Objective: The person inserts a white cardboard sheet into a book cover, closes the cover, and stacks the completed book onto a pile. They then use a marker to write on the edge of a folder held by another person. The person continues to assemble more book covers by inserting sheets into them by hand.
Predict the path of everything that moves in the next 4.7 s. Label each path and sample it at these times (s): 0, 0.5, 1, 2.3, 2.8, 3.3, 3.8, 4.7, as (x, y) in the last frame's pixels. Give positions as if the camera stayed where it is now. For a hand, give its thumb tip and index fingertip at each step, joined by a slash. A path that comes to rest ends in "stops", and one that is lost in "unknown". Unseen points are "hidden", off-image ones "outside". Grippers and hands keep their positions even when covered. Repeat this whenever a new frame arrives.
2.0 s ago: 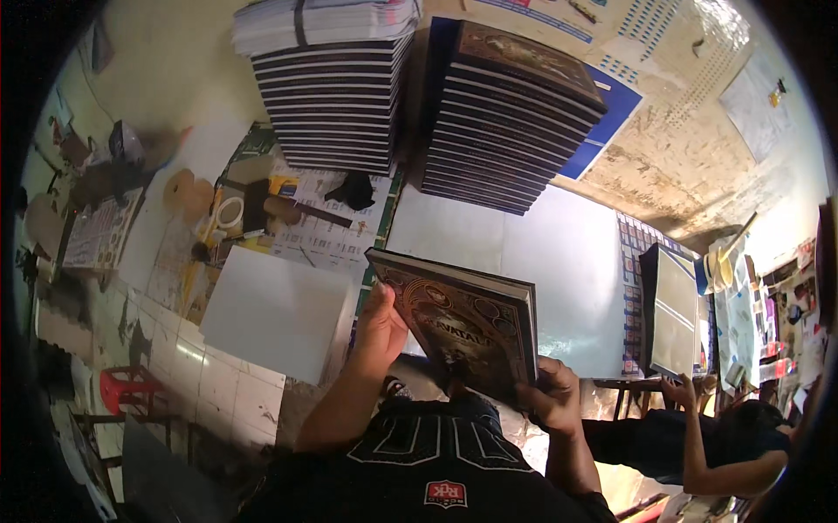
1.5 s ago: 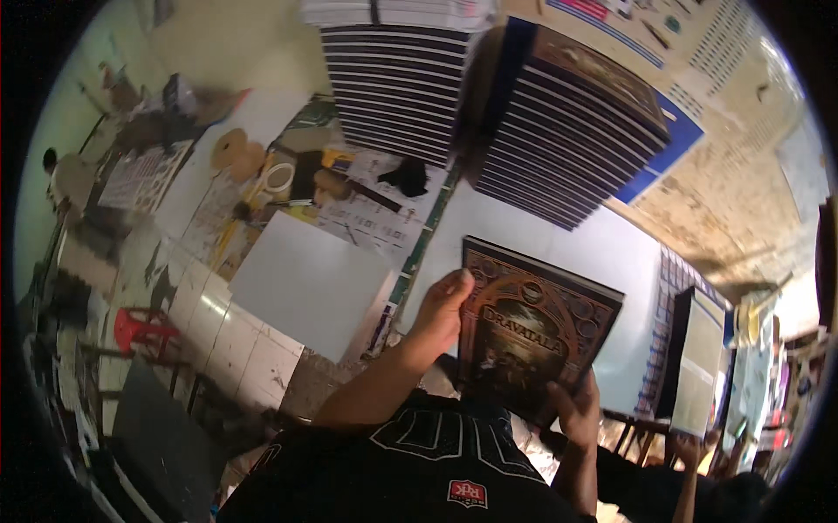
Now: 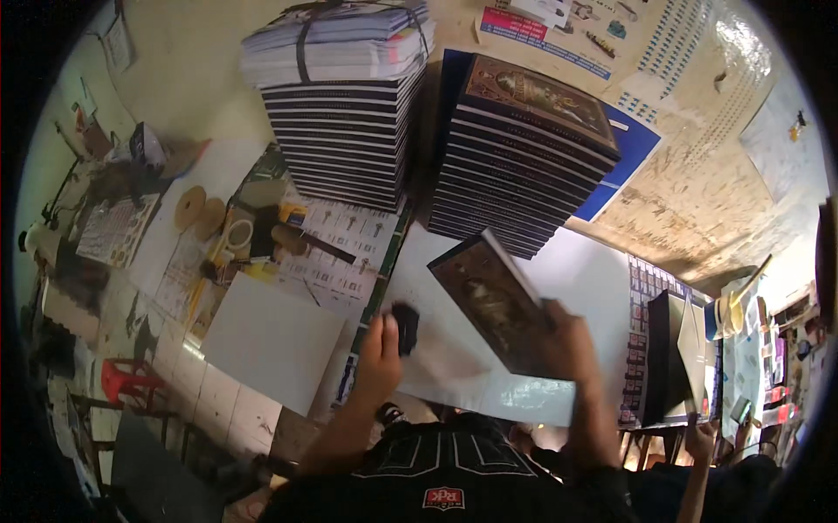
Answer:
hardcover book with ornate brown cover: (500, 303) (641, 79) (553, 92) (527, 90) (542, 98) stops
black cloth: (405, 327) (381, 386) (374, 387) (395, 95) (300, 227) (286, 261) stops
left hand: (391, 321)/(391, 305) (371, 377)/(377, 375) (364, 383)/(366, 379) (397, 108)/(403, 90) (304, 243)/(299, 219) (335, 261)/(341, 225) (490, 419)/(491, 412) (542, 438)/(537, 446)
right hand: (538, 322)/(542, 300) (686, 115)/(680, 99) (557, 81)/(559, 82) (549, 114)/(556, 114) (498, 237)/(516, 246) (477, 432)/(481, 440) (498, 446)/(499, 448) (547, 469)/(559, 464)

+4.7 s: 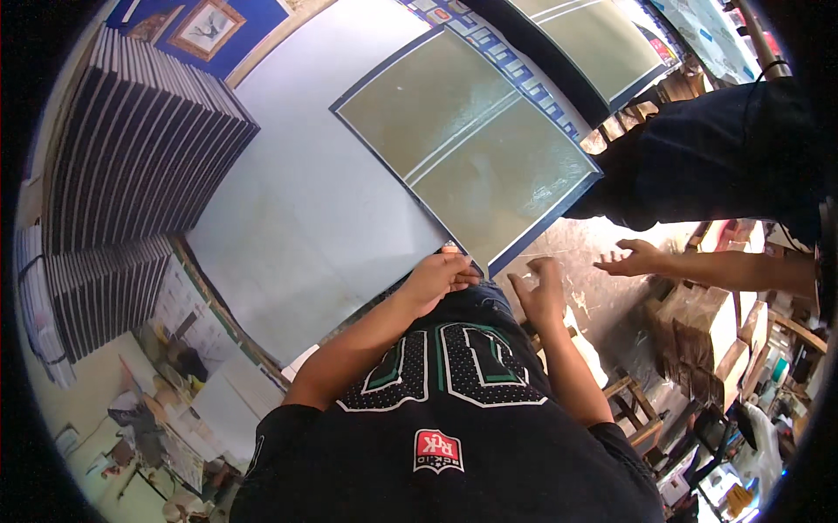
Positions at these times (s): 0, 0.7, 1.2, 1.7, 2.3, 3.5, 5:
navy-edged book cover with grey board lining: (465, 141) (428, 132) (379, 117) (354, 205) (351, 177) (355, 186) (355, 186)
black and white marker: hidden hidden hidden (191, 391) hidden (413, 333) (372, 331)
left hand: (467, 255)/(472, 264) (396, 247)/(420, 240) (364, 261)/(385, 250) (340, 303)/(348, 304) (205, 388)/(204, 385) (395, 374)/(390, 370) (380, 314)/(381, 324)
right hand: (513, 273)/(523, 256) (464, 171)/(466, 161) (411, 104)/(412, 94) (386, 316)/(382, 316) (396, 288)/(393, 274) (390, 344)/(400, 344) (386, 317)/(375, 315)

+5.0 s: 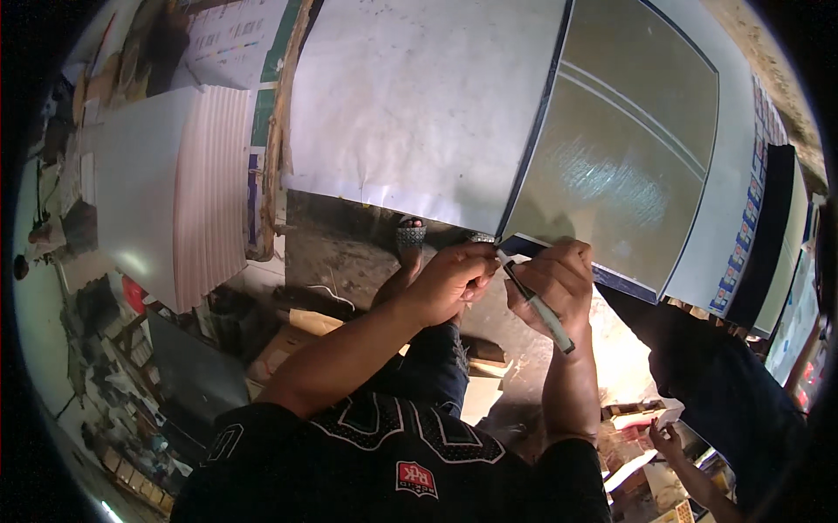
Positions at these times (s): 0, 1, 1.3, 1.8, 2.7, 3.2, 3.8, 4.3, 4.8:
black and white marker: (537, 302) (548, 293) stops
left hand: (492, 257)/(485, 270) (488, 258)/(483, 267) (487, 262)/(497, 261) (484, 262)/(494, 263) (486, 261)/(495, 264) (484, 262)/(503, 256) (484, 264)/(497, 260) (484, 261)/(491, 262) (485, 260)/(486, 265)
right hand: (513, 277)/(522, 269) (519, 271)/(532, 256) (517, 278)/(530, 261) (514, 276)/(528, 263) (519, 264)/(534, 252) (519, 267)/(536, 251) (515, 271)/(530, 253) (520, 274)/(532, 257) (514, 278)/(526, 265)

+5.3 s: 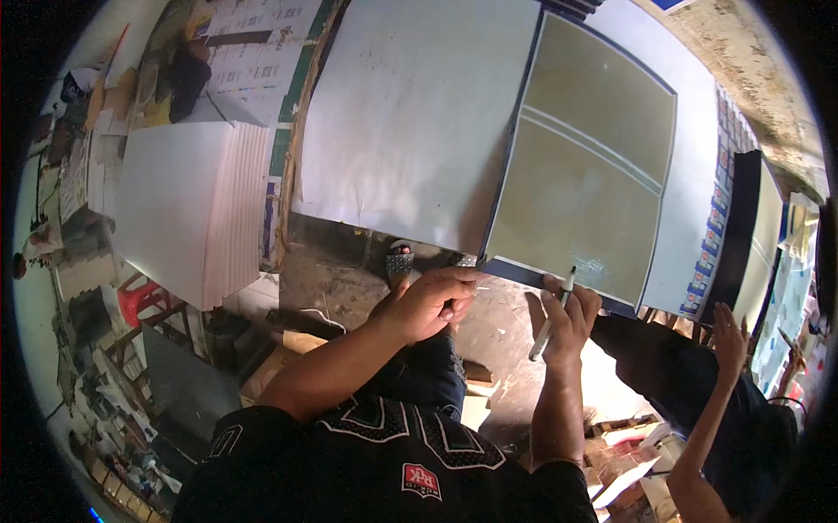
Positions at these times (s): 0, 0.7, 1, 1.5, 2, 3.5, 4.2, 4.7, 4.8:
navy-edged book cover with grey board lining: (587, 157) (652, 136) (718, 140) (710, 107) (712, 97) (679, 218) stops
black and white marker: (553, 315) (781, 293) (808, 341) hidden hidden (557, 398) (521, 405) (511, 453) (503, 450)
left hand: (466, 288)/(488, 279) (683, 135)/(703, 108) (749, 143)/(756, 117) (761, 86)/(740, 60) (726, 101)/(724, 72) (608, 81)/(598, 90) (525, 282)/(546, 242) (504, 357)/(522, 303) (504, 359)/(521, 302)
right hand: (533, 292)/(546, 290) (762, 243)/(791, 233) unknown

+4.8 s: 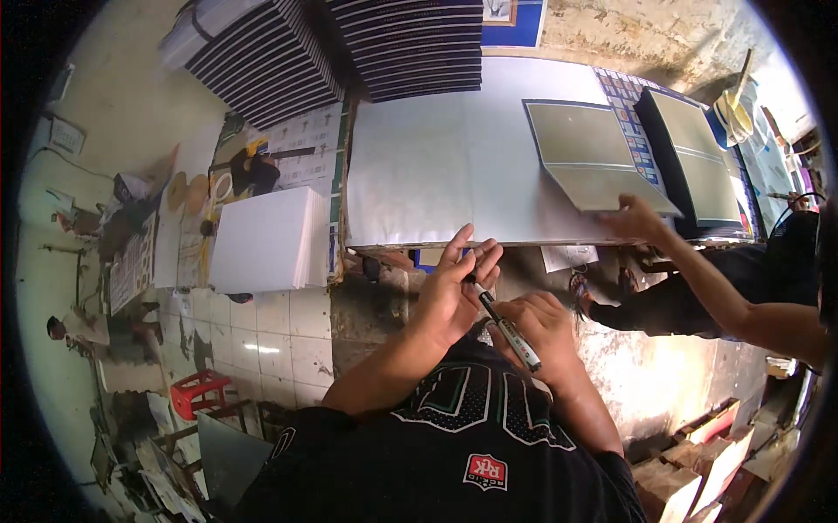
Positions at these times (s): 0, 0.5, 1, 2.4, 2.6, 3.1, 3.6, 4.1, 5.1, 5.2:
black and white marker: (503, 324) (500, 297) (258, 189) hidden hidden hidden hidden hidden hidden hidden
drinking glass with dark coffee: hidden (204, 233) (204, 233) (206, 174) (263, 162) (436, 137) (396, 87) (317, 58) (331, 37) outside
left hand: (469, 249)/(471, 225) (429, 247)/(453, 239) (218, 177)/(220, 174) (214, 192)/(206, 162) (284, 213)/(273, 136) (428, 258)/(402, 105) (353, 252)/(312, 98) (226, 287)/(143, 118) (214, 347)/(128, 190) unknown
right hand: (498, 323)/(504, 309) (458, 297)/(457, 281) (360, 216)/(359, 186) (486, 203)/(495, 188) (475, 203)/(486, 185) (471, 202)/(486, 184) (473, 202)/(486, 183) (474, 200)/(486, 183) (479, 201)/(492, 184) (470, 200)/(481, 181)

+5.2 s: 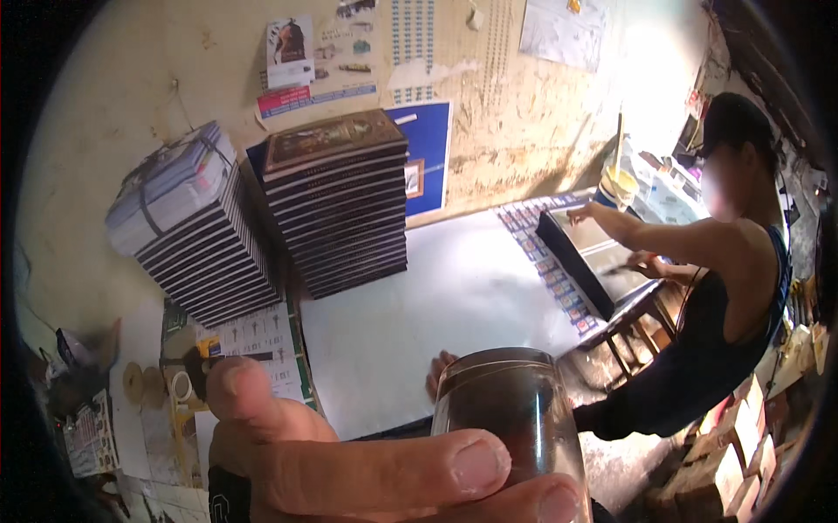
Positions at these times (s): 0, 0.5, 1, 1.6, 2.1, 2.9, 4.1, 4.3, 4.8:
drinking glass with dark coffee: (505, 433) (508, 444) (176, 379) (148, 426) (171, 442) (177, 445) hidden hidden hidden
right hand: (434, 372)/(438, 353) (445, 373)/(448, 351) (441, 376)/(445, 362) (448, 365)/(455, 350) (452, 368)/(459, 354) (446, 372)/(449, 354) (497, 383)/(499, 383) (496, 379)/(498, 379) (515, 379)/(515, 378)

